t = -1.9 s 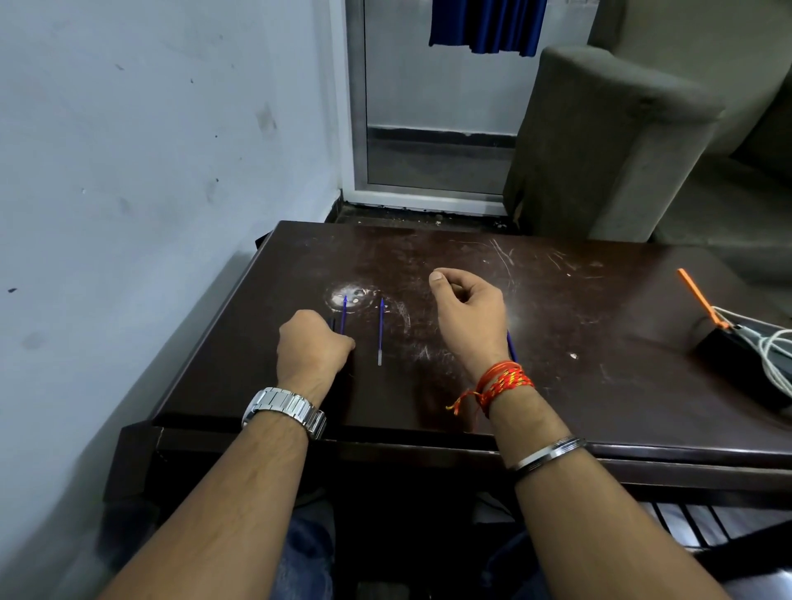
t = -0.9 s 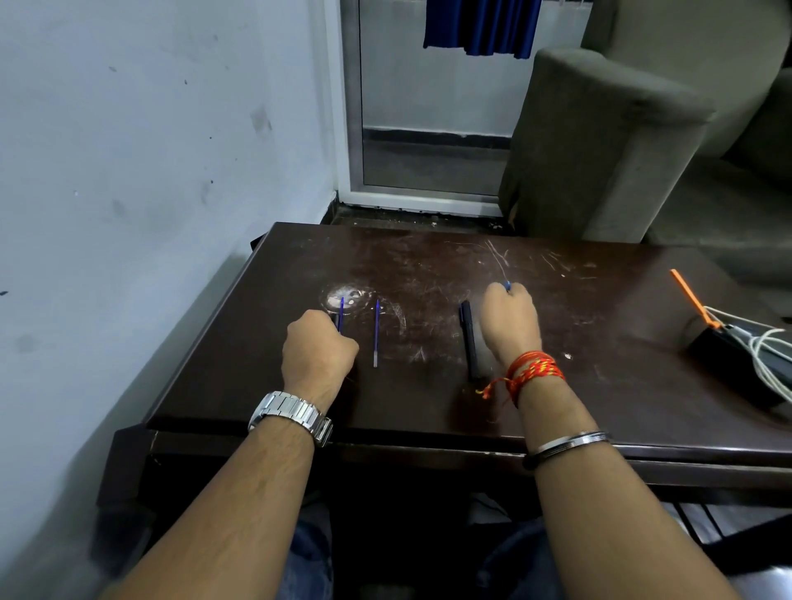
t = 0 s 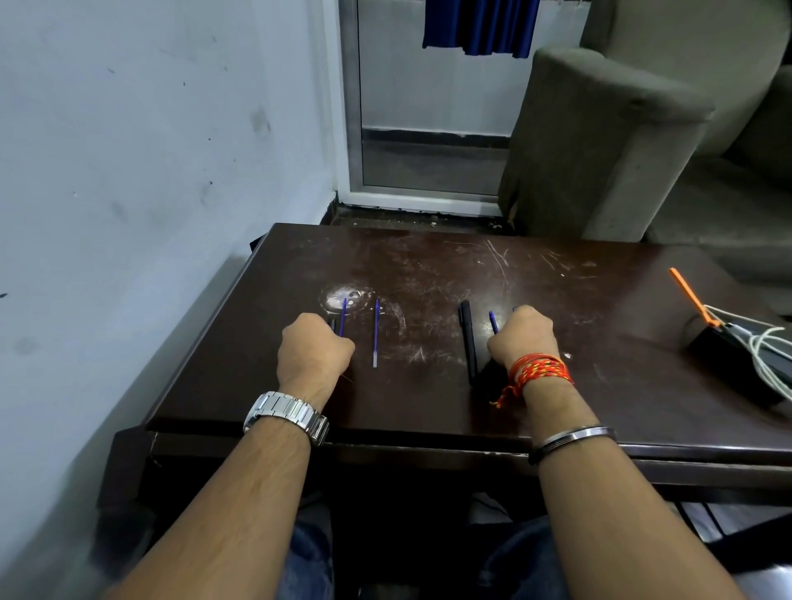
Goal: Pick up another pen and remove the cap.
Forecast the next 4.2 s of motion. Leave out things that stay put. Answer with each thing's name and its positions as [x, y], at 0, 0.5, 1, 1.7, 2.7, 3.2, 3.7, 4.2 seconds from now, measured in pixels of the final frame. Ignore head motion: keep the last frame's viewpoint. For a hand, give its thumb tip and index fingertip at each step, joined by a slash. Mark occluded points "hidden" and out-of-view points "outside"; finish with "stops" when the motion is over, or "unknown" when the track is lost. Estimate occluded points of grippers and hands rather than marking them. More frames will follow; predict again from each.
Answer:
black pen barrel: hidden [373, 309] [411, 323] [410, 321] [421, 323] [419, 323] [419, 323] [413, 317]
blue ink refill: [494, 324] [445, 281] [446, 265] [430, 266] [432, 299] [427, 299] [430, 297] hidden
blue and black pen tip section: [499, 287] [494, 286] [493, 272] [471, 277] [457, 252] [449, 255] [458, 250] [430, 274]
black pen cap with blue clip: hidden [368, 317] [401, 329] [397, 328] [405, 332] [404, 333] [404, 333] [399, 326]
left hand: [337, 348]/[334, 350] [381, 310]/[367, 340] [432, 321]/[427, 342] [426, 322]/[425, 333] [430, 328]/[437, 323] [427, 329]/[432, 329] [427, 328]/[430, 324] [420, 325]/[425, 326]
right hand: [503, 341]/[508, 331] [450, 297]/[481, 289] [442, 274]/[477, 273] [421, 289]/[459, 284] [457, 250]/[463, 236] [450, 254]/[454, 236] [463, 246]/[471, 226] [430, 274]/[431, 254]

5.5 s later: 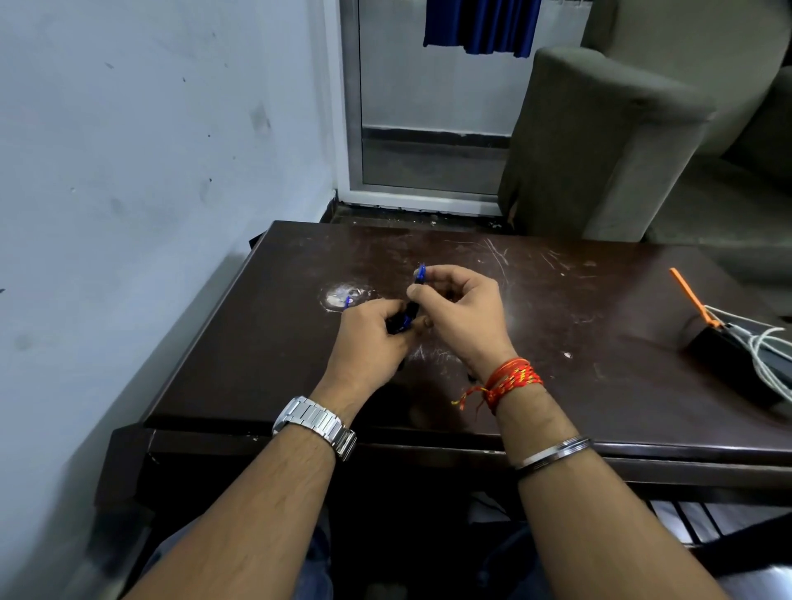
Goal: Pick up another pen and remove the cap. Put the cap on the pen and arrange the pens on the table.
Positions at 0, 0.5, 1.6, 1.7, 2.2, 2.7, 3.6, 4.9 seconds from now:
black pen cap with blue clip: [397, 323] [397, 323] [387, 320] [391, 322] [390, 320] [392, 322] [394, 321] [472, 247]
right hand: [407, 287]/[415, 277] [401, 283]/[419, 278] [417, 277]/[413, 273] [416, 277]/[410, 272] [417, 276]/[408, 279] [423, 273]/[411, 267] [420, 274]/[417, 266] [495, 241]/[493, 220]

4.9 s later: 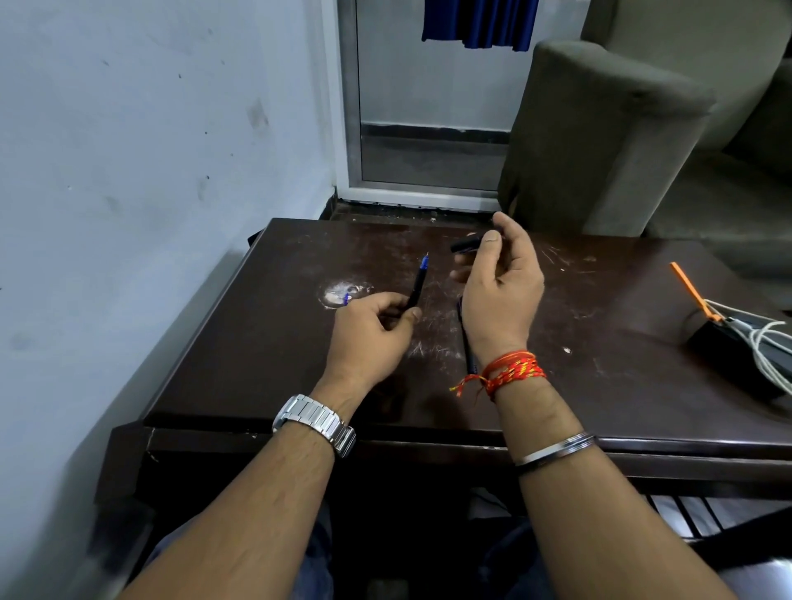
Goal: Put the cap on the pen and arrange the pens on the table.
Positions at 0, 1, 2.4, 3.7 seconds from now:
black pen barrel: [413, 301] [420, 300] [422, 296] [491, 337]
black pen cap with blue clip: [470, 242] [442, 256] [429, 255] [491, 312]
left hand: [418, 309]/[421, 305] [419, 313]/[431, 295] [422, 322]/[425, 321] [431, 338]/[414, 328]
right hand: [493, 236]/[491, 215] [455, 251]/[446, 221] [414, 302]/[438, 265] [479, 330]/[500, 331]

